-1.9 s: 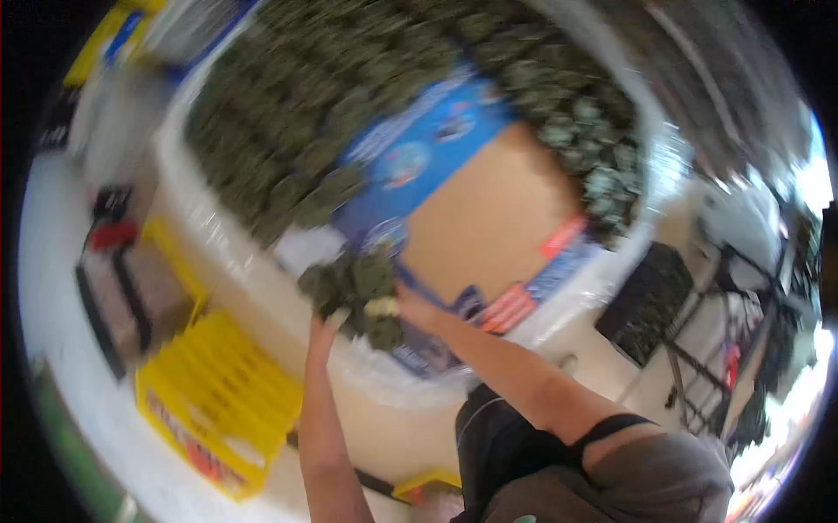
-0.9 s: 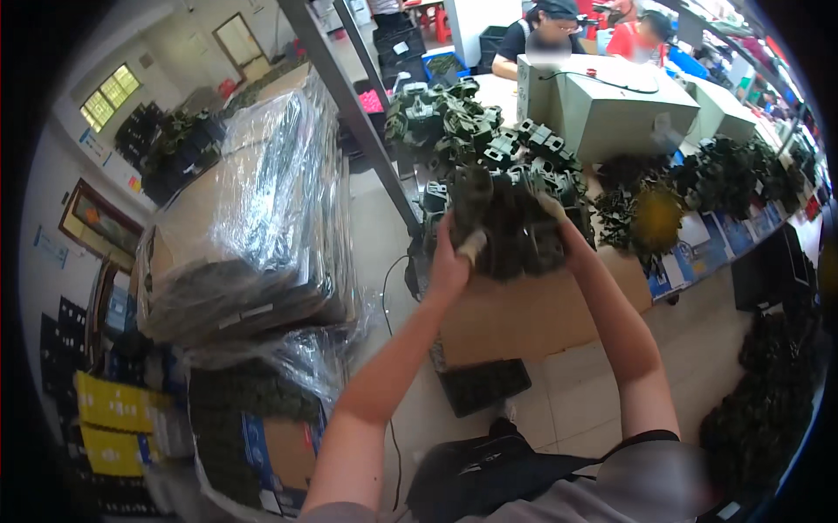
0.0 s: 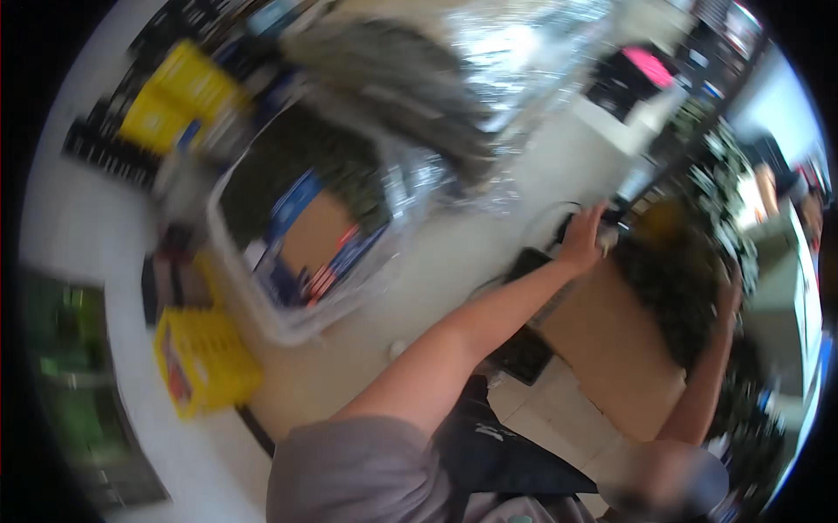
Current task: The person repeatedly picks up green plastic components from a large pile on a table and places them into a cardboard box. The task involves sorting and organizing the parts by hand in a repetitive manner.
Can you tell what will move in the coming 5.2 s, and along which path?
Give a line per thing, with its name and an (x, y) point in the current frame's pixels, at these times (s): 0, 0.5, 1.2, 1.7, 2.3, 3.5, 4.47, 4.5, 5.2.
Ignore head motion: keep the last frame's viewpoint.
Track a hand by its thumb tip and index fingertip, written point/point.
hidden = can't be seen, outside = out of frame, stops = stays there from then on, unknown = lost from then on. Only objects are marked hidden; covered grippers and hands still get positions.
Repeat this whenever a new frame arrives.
row of green plastic parts: (350, 181) (350, 181) (355, 189) (348, 196) (321, 185) (618, 357) (609, 288) (609, 288) hidden
left hand: (596, 239)/(595, 203) (300, 262)/(295, 254) (330, 176)/(326, 164) (324, 191)/(317, 181) (287, 185)/(285, 173) (560, 292)/(555, 259) (428, 224)/(419, 206) (410, 222)/(402, 205) (332, 183)/(326, 167)
right hand: (717, 268)/(726, 258) (424, 239)/(426, 228) (384, 232)/(397, 235) (380, 234)/(390, 232) (350, 215)/(362, 212) (634, 425)/(641, 413) (601, 311)/(615, 297) (549, 293)/(557, 275) (415, 236)/(420, 242)

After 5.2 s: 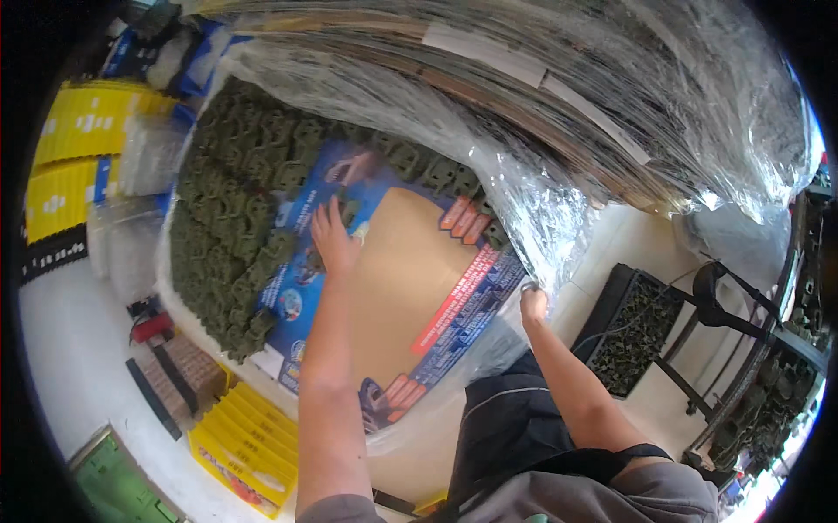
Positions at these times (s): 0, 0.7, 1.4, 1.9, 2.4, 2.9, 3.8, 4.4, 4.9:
row of green plastic parts: (448, 178) (476, 199) (432, 267) (483, 383) (737, 511) (753, 461) (734, 496) hidden hidden
small bunch of green plastic parts: hidden hidden (369, 157) (369, 157) (369, 157) (369, 157) (369, 157) (369, 157) (428, 228)
left hand: (367, 230)/(345, 202) (423, 182)/(411, 156) (380, 322)/(373, 310) (361, 387)/(343, 367) (695, 466)/(719, 453) (738, 446)/(756, 422) (422, 371)/(413, 351) (344, 257)/(335, 229) (310, 275)/(283, 256)
right hand: (522, 288)/(524, 290) (526, 252)/(528, 254) (496, 289)/(513, 258) (551, 405)/(595, 358) (702, 503)/(720, 489) (745, 445)/(754, 433) (617, 427)/(623, 404) (406, 202)/(392, 166) (438, 261)/(449, 225)

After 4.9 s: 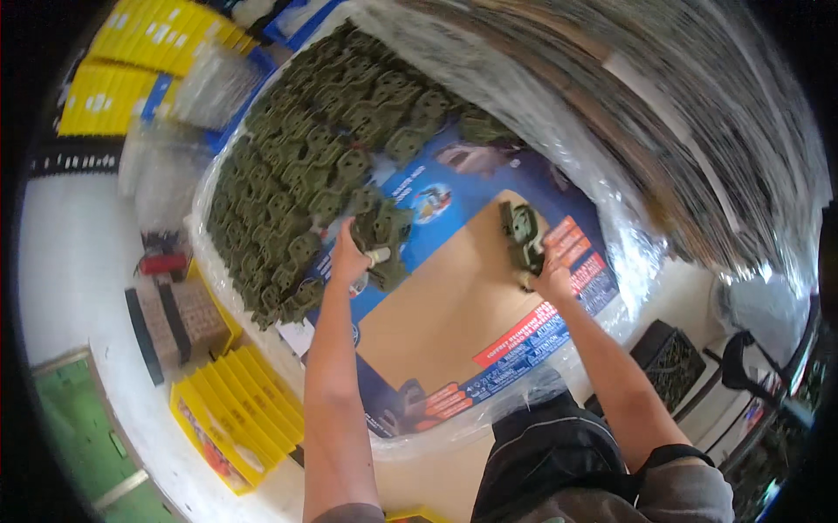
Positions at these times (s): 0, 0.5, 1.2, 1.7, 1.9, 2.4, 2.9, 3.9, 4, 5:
small bunch of green plastic parts: (522, 238) (513, 329) (733, 522) hidden (757, 489) hidden hidden hidden hidden hidden
short row of green plastic parts: (268, 281) (268, 281) (268, 281) (268, 281) (268, 281) (268, 281) (268, 281) (268, 272) (266, 271) (250, 272)
left hand: (387, 251)/(360, 223) (492, 348)/(474, 319) unknown
right hand: (524, 273)/(544, 241) (540, 394)/(567, 356) unknown

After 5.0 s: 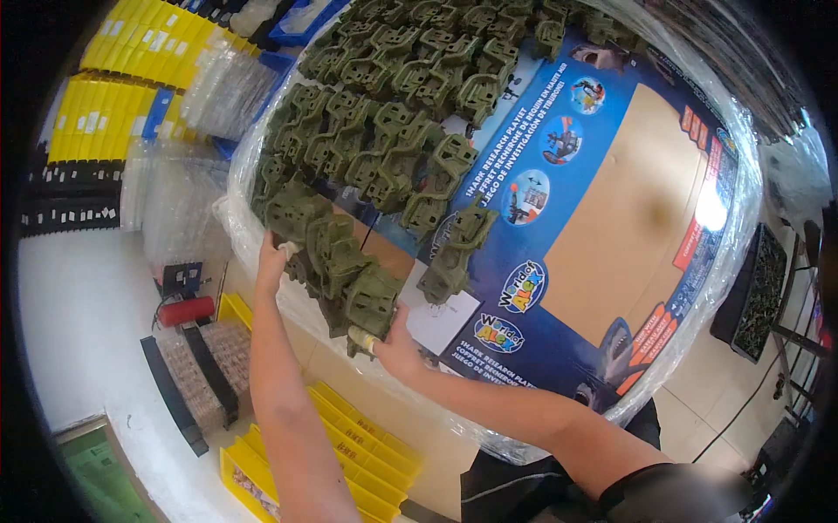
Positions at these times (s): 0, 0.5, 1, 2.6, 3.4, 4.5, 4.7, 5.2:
short row of green plastic parts: (333, 259) (653, 282) hidden hidden hidden hidden hidden hidden
long row of green plastic parts: (377, 157) (377, 157) (377, 157) (377, 157) (377, 157) (388, 157) (391, 157) (467, 188)
left hand: (295, 241)/(284, 223) (397, 183)/(322, 159) unknown
right hand: (364, 334)/(396, 298) (693, 456)/(753, 386) unknown

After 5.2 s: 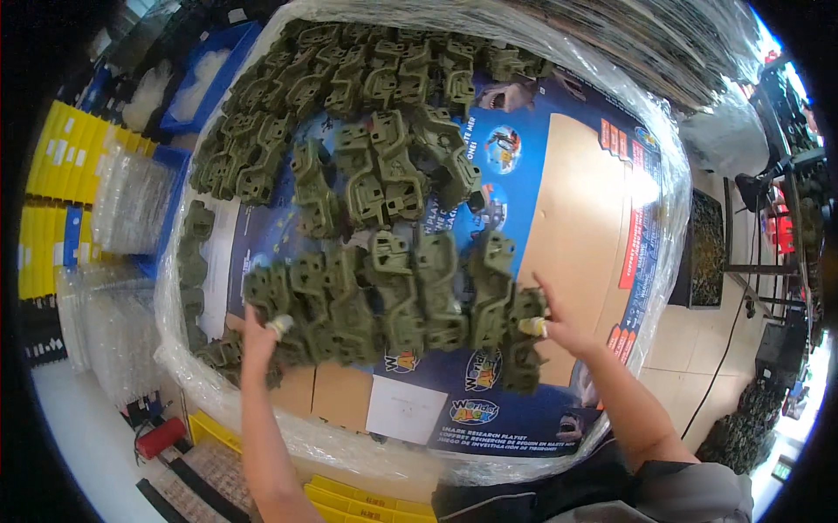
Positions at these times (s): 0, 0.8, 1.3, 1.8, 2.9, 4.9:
long row of green plastic parts: (393, 307) (510, 312) (593, 297) (768, 244) hidden (818, 202)
left hand: (284, 321)/(251, 294) (375, 364)/(330, 345) (433, 386)/(376, 358) (733, 362)/(763, 227) unknown
right hand: (523, 323)/(534, 274) (598, 297)/(597, 263) (662, 277)/(652, 241) (796, 266)/(789, 230) unknown

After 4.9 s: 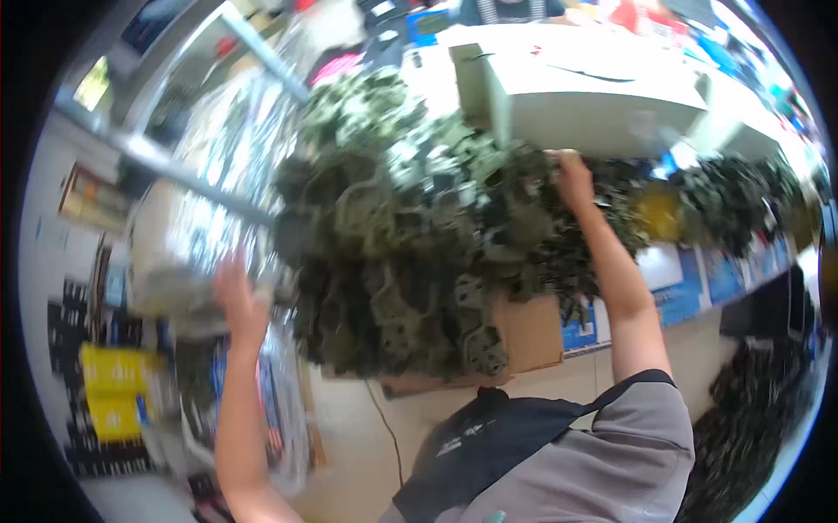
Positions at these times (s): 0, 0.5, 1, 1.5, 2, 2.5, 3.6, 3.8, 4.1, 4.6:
long row of green plastic parts: (419, 209) (403, 191) (403, 213) (403, 213) (403, 213) (403, 213) hidden hidden hidden hidden
left hand: (263, 285)/(240, 248) (227, 370)/(207, 358) (220, 451)/(208, 445) (217, 393)/(209, 383) (212, 346)/(209, 337) (243, 456)/(240, 454) (228, 472)/(221, 464) (228, 468)/(219, 458) (221, 459)/(210, 447) (218, 448)/(206, 439)
right hand: (558, 174)/(551, 153) (476, 177)/(502, 158) (496, 232)/(545, 197) (494, 343)/(514, 333) (436, 427)/(447, 419) (247, 374)/(235, 366) (257, 486)/(253, 479) (242, 465)/(238, 458) (235, 448)/(235, 441) (224, 403)/(225, 396)

